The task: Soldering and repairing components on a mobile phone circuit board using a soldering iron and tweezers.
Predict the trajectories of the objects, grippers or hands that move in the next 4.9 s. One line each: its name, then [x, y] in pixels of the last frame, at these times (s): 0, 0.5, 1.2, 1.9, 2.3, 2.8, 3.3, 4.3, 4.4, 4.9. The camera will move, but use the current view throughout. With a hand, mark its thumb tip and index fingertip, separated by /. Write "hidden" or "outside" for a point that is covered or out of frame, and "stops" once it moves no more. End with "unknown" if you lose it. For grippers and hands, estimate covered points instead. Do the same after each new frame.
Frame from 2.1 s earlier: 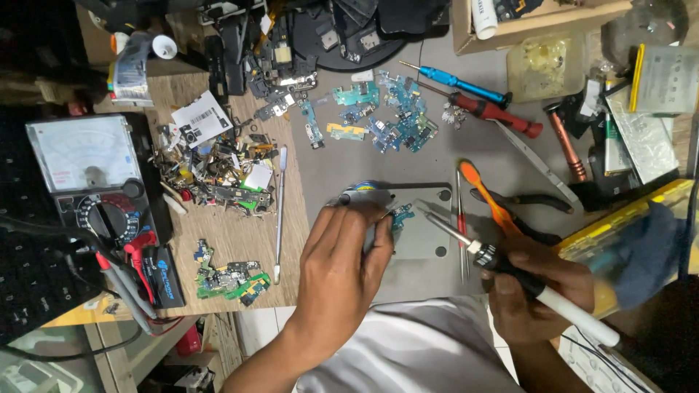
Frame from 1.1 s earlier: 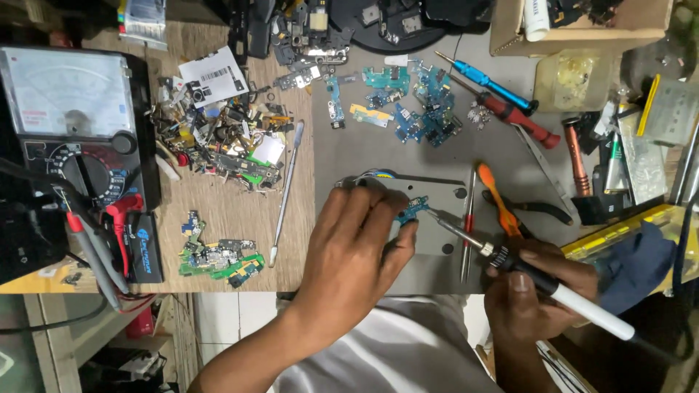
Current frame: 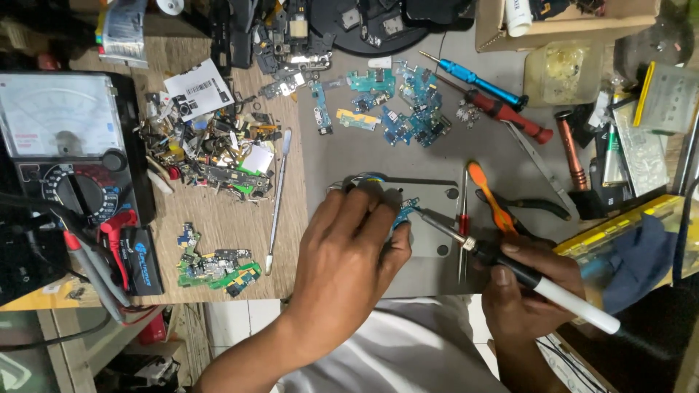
black and white soldering iron: [520, 272] [518, 271] [517, 273] [518, 273] [516, 274] [531, 277] [539, 277] stops
right hand: [501, 266]/[513, 249] [498, 265]/[506, 249] [496, 268]/[506, 247] [495, 265]/[509, 248] [494, 264]/[505, 248] [513, 271]/[522, 251] [528, 272]/[539, 259] [529, 277]/[543, 259] stops

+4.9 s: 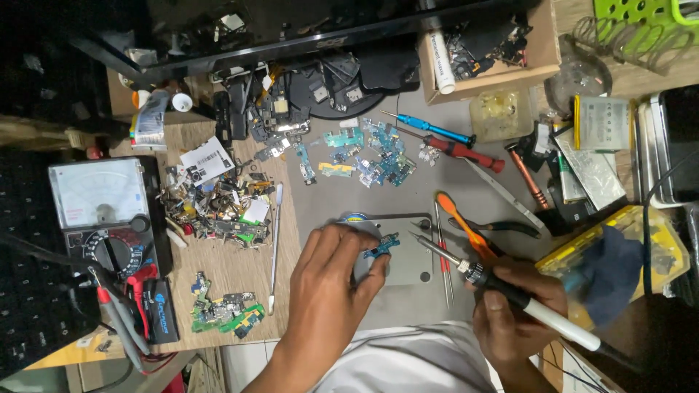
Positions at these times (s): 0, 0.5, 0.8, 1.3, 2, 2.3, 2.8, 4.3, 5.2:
black and white soldering iron: [508, 291] [496, 294] [492, 292] [500, 295] [493, 293] [492, 293] [491, 292] [492, 293] [501, 295]
right hand: [495, 294]/[510, 275] [478, 292]/[487, 276] [475, 288]/[483, 271] [481, 291]/[493, 278] [471, 286]/[482, 274] [472, 286]/[482, 275] [473, 287]/[482, 274] [473, 290]/[483, 275] [483, 291]/[493, 276]

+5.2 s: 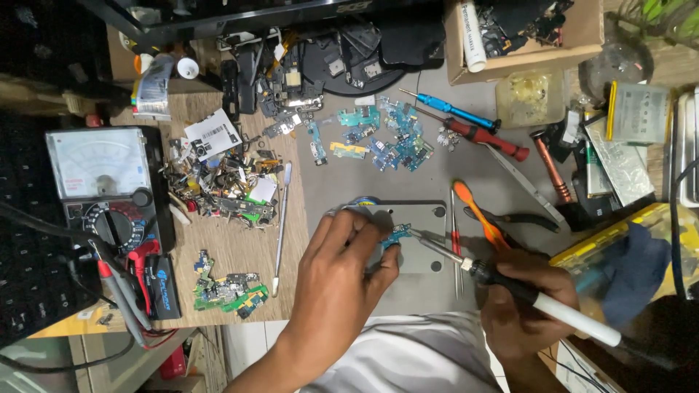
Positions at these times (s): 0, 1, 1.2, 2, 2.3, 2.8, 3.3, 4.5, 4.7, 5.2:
black and white soldering iron: [518, 288] [530, 292] [533, 296] [533, 298] [533, 292] [532, 295] [529, 289] [513, 298] [513, 295] [506, 289]
small blue circuit board: [395, 235] [396, 240] [391, 250] [396, 252] [389, 249] [392, 239] [384, 242] stops
left hand: [391, 249]/[388, 230] [393, 253]/[387, 240] [395, 251]/[391, 255] [388, 258]/[394, 232] [371, 254]/[384, 223] [379, 239]/[390, 213] [357, 261]/[362, 258] [382, 264]/[381, 238] [382, 265]/[381, 238] [388, 261]/[387, 229]
right hand: [499, 284]/[510, 268] [513, 290]/[529, 275] [518, 293]/[530, 277] [518, 290]/[533, 280] [522, 293]/[529, 276] [518, 292]/[523, 278] [518, 286]/[533, 271] [498, 294]/[509, 279] [497, 293]/[506, 277] [491, 289]/[500, 273]

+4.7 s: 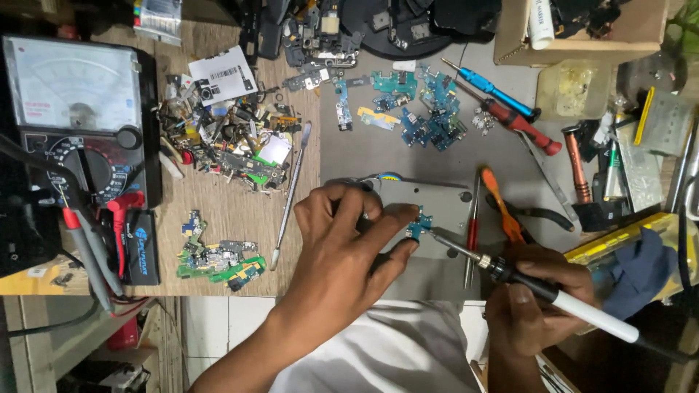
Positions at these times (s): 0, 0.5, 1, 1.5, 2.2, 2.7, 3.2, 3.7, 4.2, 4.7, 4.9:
black and white soldering iron: [537, 287] [529, 281] [522, 281] [520, 280] [521, 280] [520, 280] [519, 280] [525, 281] [526, 282] stops
left hand: [412, 245]/[414, 215] [419, 241]/[422, 207] stops
right hand: [522, 284]/[530, 269] [515, 279]/[522, 265] [502, 274]/[510, 262] [502, 275]/[512, 263] [501, 276]/[509, 261] [501, 276]/[512, 262] [499, 274]/[510, 262] [506, 279]/[513, 263] stops

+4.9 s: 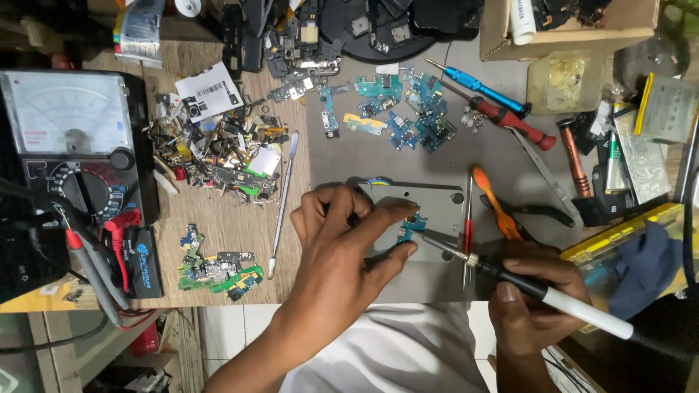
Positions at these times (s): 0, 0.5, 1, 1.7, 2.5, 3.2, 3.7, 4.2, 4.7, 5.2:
black and white soldering iron: [525, 285] [541, 286] [540, 288] [544, 288] [529, 283] [528, 281] [525, 281] stops
left hand: [414, 245]/[413, 209] [407, 250]/[410, 202] [406, 246]/[414, 195] [399, 229]/[422, 194] [409, 230]/[398, 214] [409, 234]/[396, 222] stops
right hand: [506, 282]/[512, 264] [528, 287]/[534, 266] [526, 287]/[534, 268] [526, 284]/[534, 270] [510, 274]/[520, 262] [508, 276]/[521, 262] [511, 278]/[519, 260] [505, 278]/[514, 260] [501, 273]/[513, 259] [502, 273]/[516, 259]

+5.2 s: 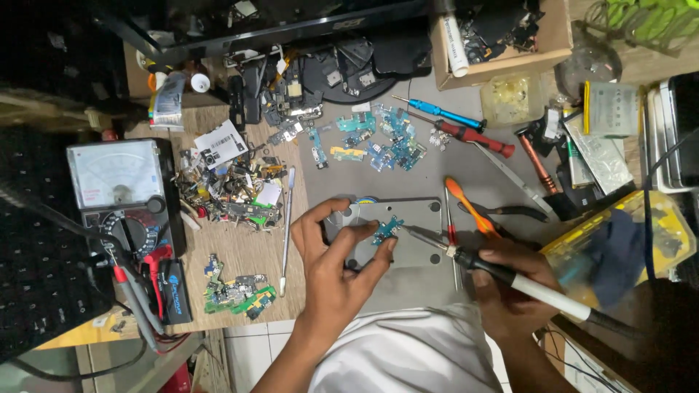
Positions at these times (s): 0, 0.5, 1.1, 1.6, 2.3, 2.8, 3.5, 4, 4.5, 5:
right hand: [481, 269]/[492, 255] [477, 270]/[489, 255] [479, 273]/[489, 258] [475, 274]/[485, 260] [473, 275]/[479, 259] [472, 273]/[481, 256] [473, 270]/[481, 256] [484, 271]/[491, 261] [480, 272]/[488, 260] [476, 270]/[485, 258]

